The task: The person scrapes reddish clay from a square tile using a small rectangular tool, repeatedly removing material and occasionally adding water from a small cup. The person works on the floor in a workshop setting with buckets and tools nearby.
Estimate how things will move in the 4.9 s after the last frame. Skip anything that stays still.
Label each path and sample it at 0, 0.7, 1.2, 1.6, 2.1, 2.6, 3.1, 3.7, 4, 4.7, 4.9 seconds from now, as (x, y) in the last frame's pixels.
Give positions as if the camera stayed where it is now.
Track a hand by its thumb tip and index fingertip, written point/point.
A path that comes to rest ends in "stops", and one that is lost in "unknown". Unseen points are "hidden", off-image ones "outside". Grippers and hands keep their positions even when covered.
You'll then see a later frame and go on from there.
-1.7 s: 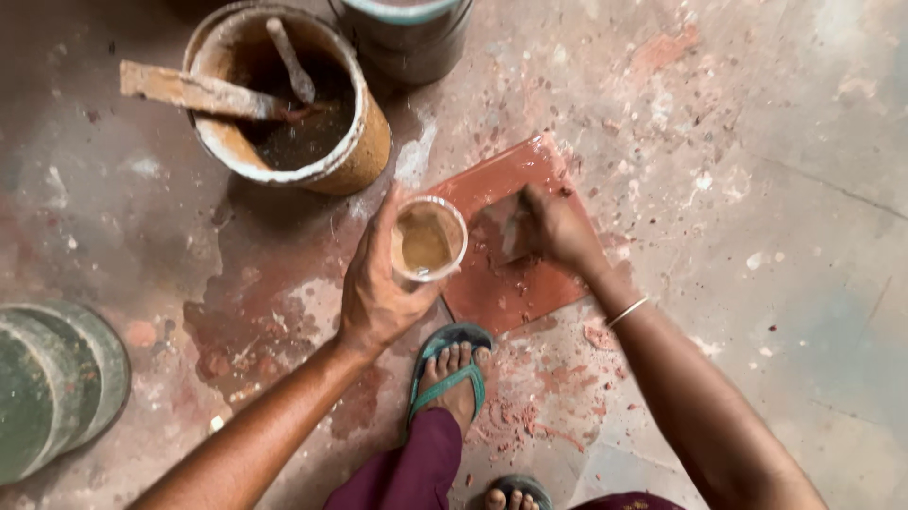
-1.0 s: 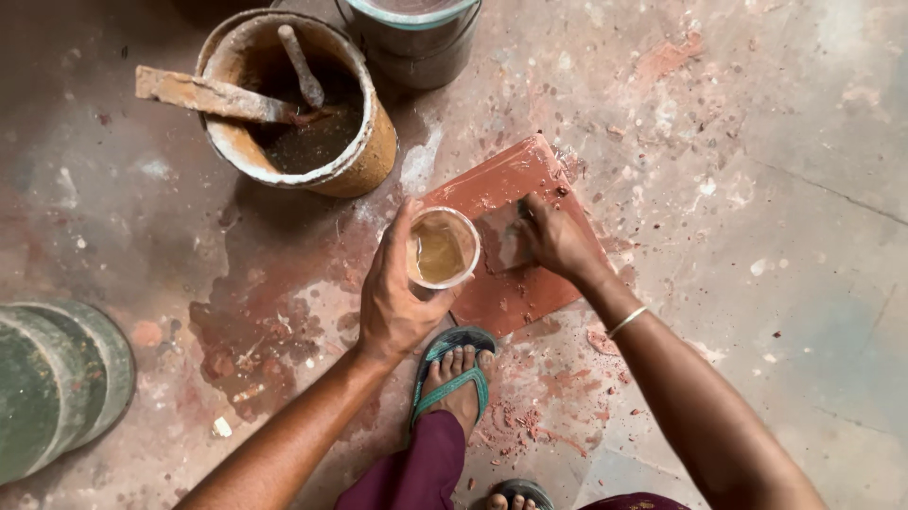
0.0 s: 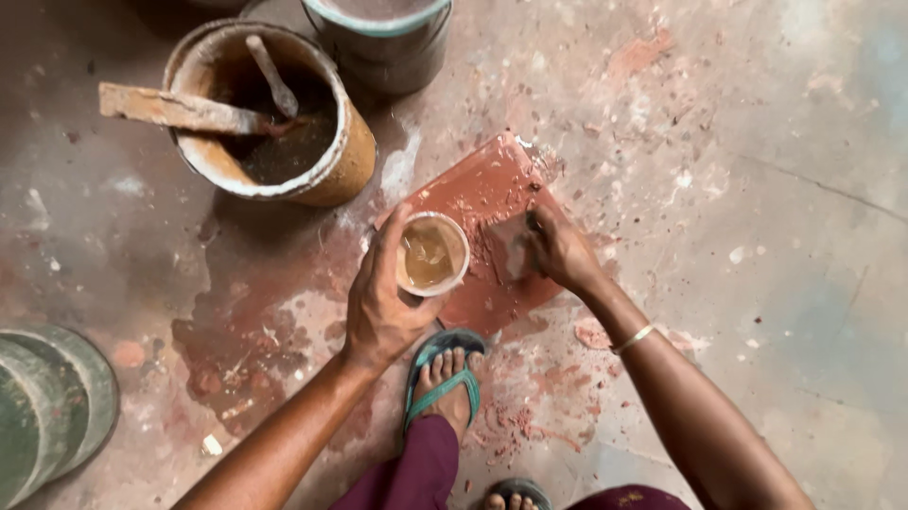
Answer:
small clear plastic cup: (430, 255) (448, 257) (447, 267) (447, 269) (438, 270) (426, 264) (422, 262) (410, 248) (397, 240) (374, 228) (381, 236)
rectangular metal scraper: (515, 248) (534, 246) (534, 254) (544, 261) (544, 242) (525, 234) (504, 243) (491, 241) (479, 235) (467, 239) (471, 228)
left hand: (451, 285)/(397, 205) (464, 288)/(419, 209) (460, 298)/(418, 219) (466, 302)/(416, 223) (459, 301)/(408, 225) (444, 296)/(391, 222) (441, 292)/(388, 215) (428, 278)/(373, 204) (421, 267)/(359, 194) (403, 255)/(329, 184) (410, 259)/(336, 185)
right hand: (531, 220)/(535, 211) (549, 228)/(546, 219) (558, 234)/(555, 240) (560, 247)/(563, 242) (569, 226)/(562, 230) (542, 219)/(534, 220) (527, 216)/(533, 211) (511, 218)/(516, 220) (511, 200)/(512, 207) (477, 214)/(481, 213) (480, 206)/(493, 216)

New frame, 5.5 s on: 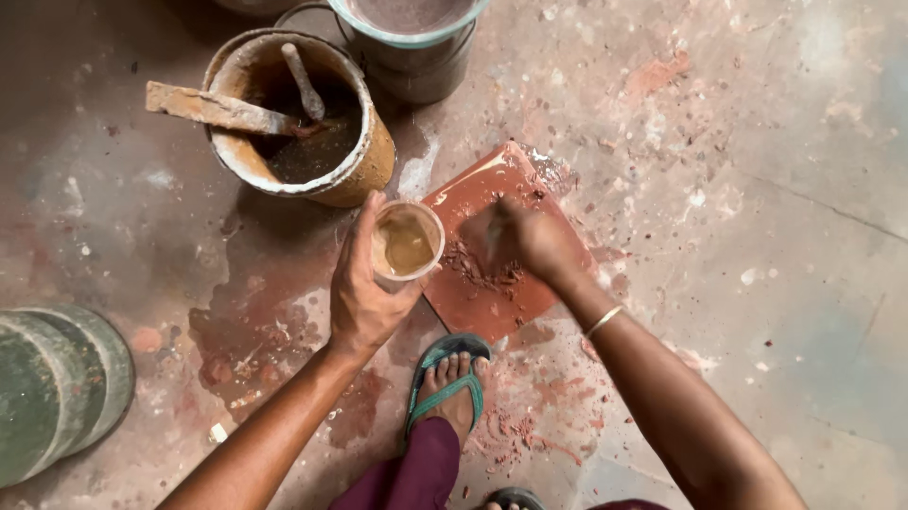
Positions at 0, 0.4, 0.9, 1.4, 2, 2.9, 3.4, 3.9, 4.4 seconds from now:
small clear plastic cup: (406, 241) (411, 242) (434, 259) (459, 267) stops
rectangular metal scraper: (490, 238) (517, 249) (554, 232) (534, 261) (536, 263) (540, 248) (524, 249) (532, 246) (526, 262)
left hand: (433, 267)/(371, 194) (433, 271)/(376, 198) (446, 290)/(415, 219) (470, 300)/(446, 228) (476, 308)/(459, 230) (474, 305)/(458, 228) stops
right hand: (504, 221)/(502, 218) (535, 221)/(539, 230) (569, 223)/(561, 225) (547, 242)/(547, 244) (552, 248)/(551, 251) (550, 231)/(547, 238) (544, 222)/(552, 220) (550, 234)/(547, 241) (536, 242)/(543, 238)

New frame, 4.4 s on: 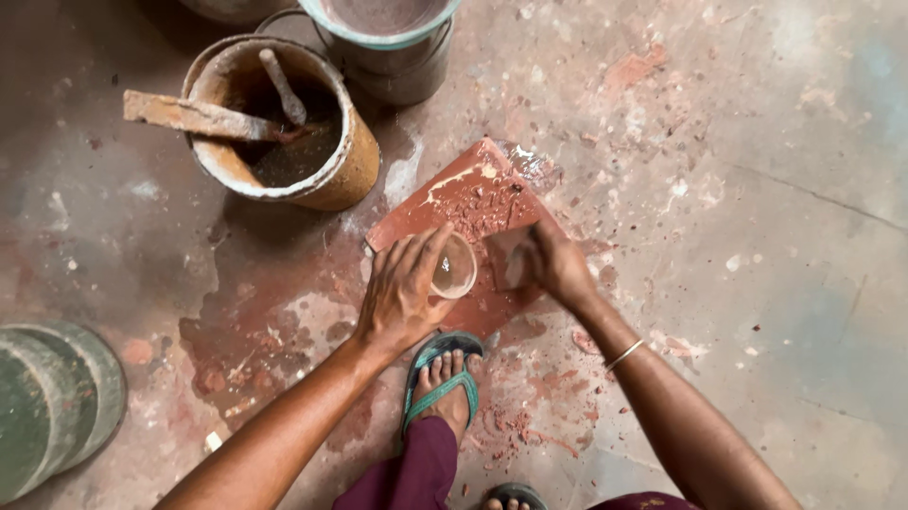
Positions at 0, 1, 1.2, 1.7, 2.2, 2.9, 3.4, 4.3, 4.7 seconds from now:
small clear plastic cup: (447, 266) (461, 272) (459, 271) (466, 275) (476, 263) (457, 249) (426, 246) (415, 260) (421, 265)
rectangular metal scraper: (514, 258) (523, 253) (525, 244) (525, 246) (525, 262) (527, 248) (512, 247) (487, 245) (476, 242)
left hand: (457, 299)/(440, 224) (465, 302)/(456, 226) (465, 300)/(457, 228) (470, 309)/(471, 234) (481, 293)/(474, 216) (458, 278)/(458, 206) (436, 280)/(414, 204) (417, 296)/(410, 225) (422, 296)/(418, 227)
right hand: (523, 238)/(530, 234) (538, 228)/(541, 218) (543, 233)/(541, 240) (541, 232)/(538, 237) (538, 244)/(546, 243) (541, 238)/(540, 247) (521, 230)/(525, 225) (496, 224)/(495, 218) (478, 219)/(479, 221)

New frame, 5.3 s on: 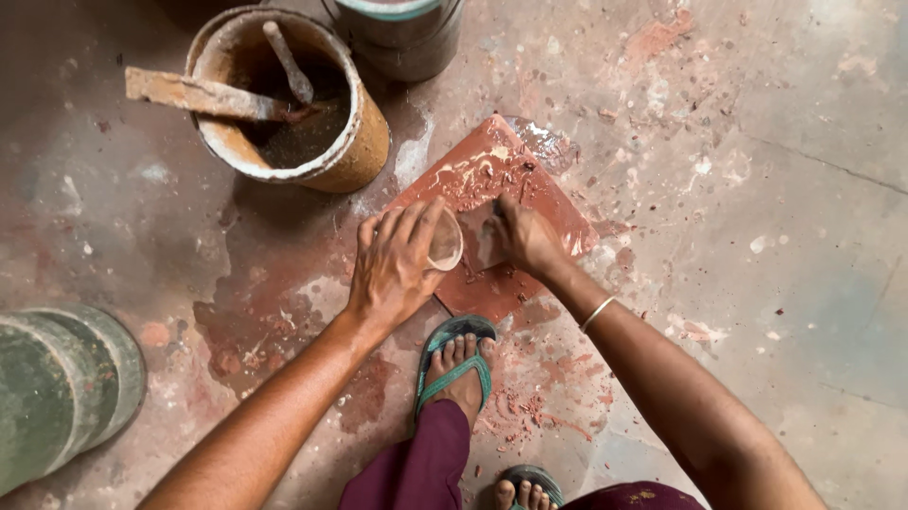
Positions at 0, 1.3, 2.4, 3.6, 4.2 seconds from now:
small clear plastic cup: (437, 241) (340, 265) stops
rectangular metal scraper: (487, 235) (546, 230) (567, 240) (711, 188) (611, 220)
left hand: (440, 269)/(433, 195) (373, 277)/(335, 222) (363, 281)/(360, 244) (439, 214)/(441, 167) (474, 210)/(472, 173)
right hand: (498, 210)/(509, 213) (560, 215)/(562, 211) (584, 219)/(585, 226) (764, 178)/(747, 144) (636, 215)/(633, 194)

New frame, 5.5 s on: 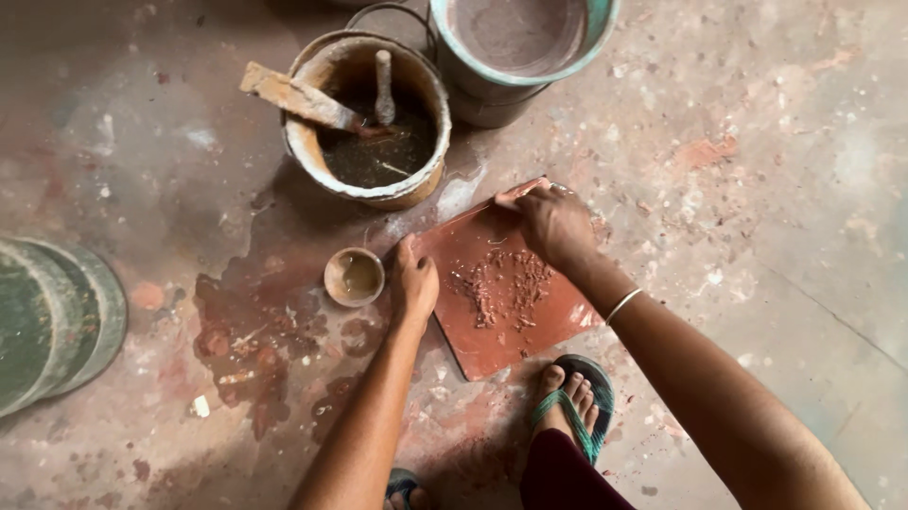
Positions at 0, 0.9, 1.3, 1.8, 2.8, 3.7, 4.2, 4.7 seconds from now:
rectangular metal scraper: (522, 194) (489, 248) (453, 284) (460, 310) (512, 310) (528, 330) (521, 324) (560, 224)
left hand: (427, 255)/(409, 228) (411, 250)/(406, 238) (405, 255)/(404, 242) (410, 254)/(406, 246) (436, 257)/(431, 248) (360, 495)/(306, 465) unknown
right hand: (530, 214)/(526, 206) (506, 257)/(493, 254) (467, 307)/(439, 287) (465, 321)/(444, 308) (533, 336)/(508, 336) (532, 331)/(513, 331) (532, 320)/(514, 325) (575, 209)/(571, 210)

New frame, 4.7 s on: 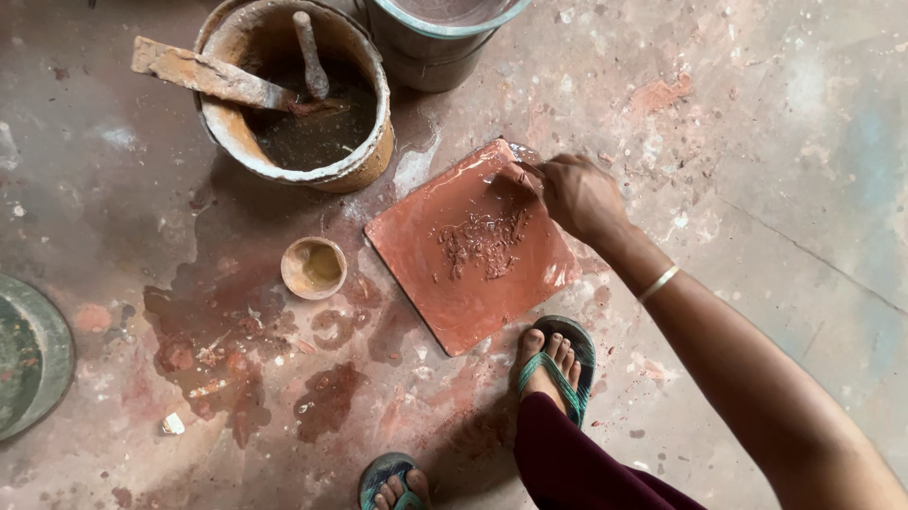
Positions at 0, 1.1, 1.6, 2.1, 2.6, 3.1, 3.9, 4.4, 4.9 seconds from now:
rectangular metal scraper: (519, 183) hidden hidden hidden (542, 262) (530, 249) (519, 235) (523, 228) (518, 234)
left hand: outside (646, 283)/(636, 260) unknown
right hand: (532, 166)/(529, 167) (569, 248)/(553, 242) unknown

